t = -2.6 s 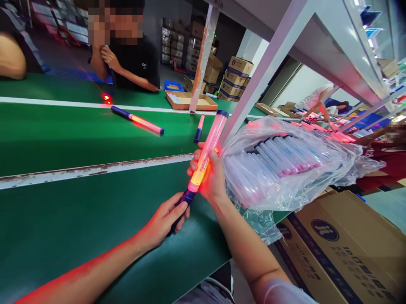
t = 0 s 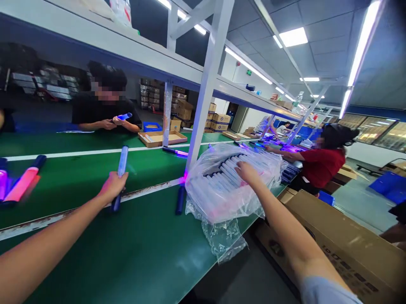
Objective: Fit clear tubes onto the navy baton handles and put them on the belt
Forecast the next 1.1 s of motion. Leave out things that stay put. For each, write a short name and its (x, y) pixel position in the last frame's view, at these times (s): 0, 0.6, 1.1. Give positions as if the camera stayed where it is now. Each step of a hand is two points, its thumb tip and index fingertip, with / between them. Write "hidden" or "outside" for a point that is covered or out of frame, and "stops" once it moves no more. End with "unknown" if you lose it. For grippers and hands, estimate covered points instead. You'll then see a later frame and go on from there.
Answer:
navy baton handle: (181, 199) (179, 194) (152, 240)
clear tube with navy cap: hidden (245, 158) (173, 181)
right hand: (232, 168)/(233, 165) (238, 166)/(240, 163) (170, 177)/(170, 176)

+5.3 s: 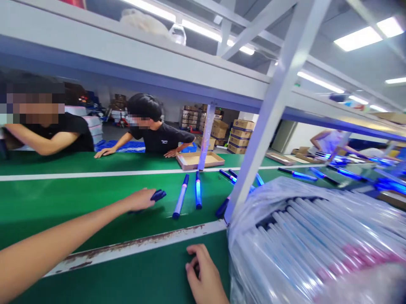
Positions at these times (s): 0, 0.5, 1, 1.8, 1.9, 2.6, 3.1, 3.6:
navy baton handle: (155, 195) (189, 260) (174, 297) outside outside outside outside outside
navy baton handle: (160, 197) (209, 286) outside stops
clear tube with navy cap: hidden hidden (346, 216) (239, 241) (239, 241) (237, 270) (230, 243) (240, 265)
left hand: (156, 202)/(156, 199) (208, 253)/(199, 246) (184, 270)/(188, 264) outside outside outside outside outside
right hand: (193, 266)/(187, 251) (296, 225)/(297, 218) (338, 226)/(320, 216) (232, 262)/(230, 246) (230, 261)/(229, 245) (241, 297)/(227, 258) outside/(213, 285) outside/(232, 267)

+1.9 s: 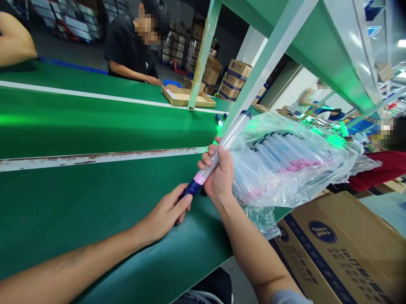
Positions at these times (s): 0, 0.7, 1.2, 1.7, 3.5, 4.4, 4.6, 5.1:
navy baton handle: (187, 198) (183, 211) (201, 209) (208, 199) (208, 144) (208, 144) (208, 144) hidden
clear tube with navy cap: (223, 148) (223, 154) (225, 126) (228, 147) (207, 140) hidden hidden hidden
navy baton handle: hidden hidden hidden hidden (193, 208) (196, 217) (193, 220) (188, 223)
left hand: (191, 195)/(191, 203) (188, 205)/(194, 206) (208, 176)/(217, 180) (209, 180)/(217, 182) (198, 189)/(194, 195) (199, 199)/(201, 214) (198, 200)/(199, 217) (195, 203)/(197, 216)
right hand: (221, 145)/(219, 140) (240, 130)/(228, 119) (253, 89)/(235, 89) (254, 112)/(240, 106) unknown

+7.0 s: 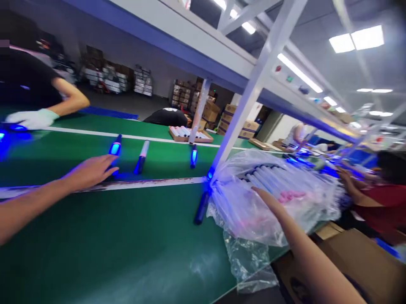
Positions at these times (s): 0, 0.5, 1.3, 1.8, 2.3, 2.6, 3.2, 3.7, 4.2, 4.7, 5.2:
navy baton handle: (109, 173) (143, 173) (179, 236) (128, 174) (155, 189) (187, 197) hidden hidden (186, 207) stops
navy baton handle: hidden hidden (68, 183) (68, 183) (145, 206) (185, 216) (194, 213) stops
navy baton handle: hidden hidden hidden (47, 158) (47, 158) (47, 158) (111, 156) (188, 197) (186, 230) (188, 229) (183, 236)
clear tube with navy cap: hidden hidden (243, 182) (200, 190) (200, 191) (199, 194) (208, 191) (212, 190) (213, 194) (213, 193) (209, 193)
left hand: (121, 170)/(121, 161) (142, 177)/(142, 169) (191, 223)/(192, 227) (133, 186)/(137, 178) (160, 197)/(154, 194) (196, 203)/(187, 199) (118, 160)/(113, 159) (185, 207)/(179, 203) (193, 232)/(193, 234) (194, 233)/(194, 228) (192, 233)/(194, 244)

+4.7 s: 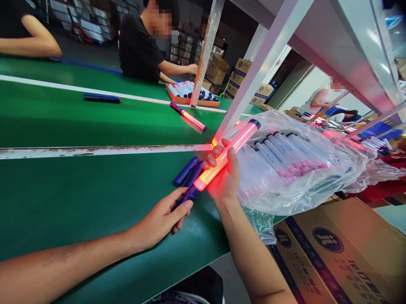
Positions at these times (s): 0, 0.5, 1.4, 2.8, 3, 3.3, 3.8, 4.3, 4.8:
navy baton handle: (183, 203) (177, 210) (173, 215) (99, 146) (103, 133) stops
clear tube with navy cap: (227, 155) (218, 155) (198, 164) (94, 96) (81, 102) stops
navy baton handle: hidden hidden hidden outside outside outside (45, 116) (175, 204) (177, 204)
clear tube with navy cap: hidden hidden hidden hidden hidden hidden (302, 126) (223, 145) (224, 150)
left hand: (193, 201)/(193, 195) (191, 202)/(194, 212) (190, 206)/(186, 221) (147, 124)/(146, 126) (105, 116)/(99, 113) unknown
right hand: (231, 149)/(224, 143) (233, 146)/(224, 143) (214, 152)/(217, 150) unknown

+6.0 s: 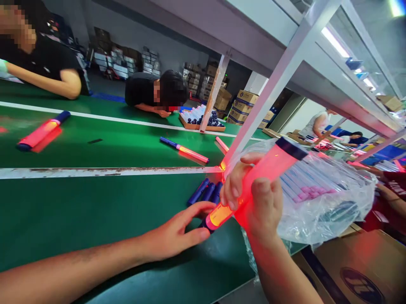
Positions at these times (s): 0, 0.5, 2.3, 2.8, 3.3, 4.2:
navy baton handle: (198, 192) (198, 192) (198, 192) (201, 185) (191, 207) (192, 211)
navy baton handle: (206, 225) hidden hidden (155, 154) stops
clear tube with navy cap: (255, 183) (257, 180) (146, 128) (164, 135) stops
left hand: (212, 229)/(218, 210) (220, 231)/(225, 229) (159, 145)/(152, 143) (203, 190)/(203, 183) (198, 201)/(198, 205) (197, 209)/(197, 213)
right hand: (269, 173)/(251, 159) (242, 188)/(238, 171) (260, 180)/(261, 177) (252, 173)/(255, 168) unknown

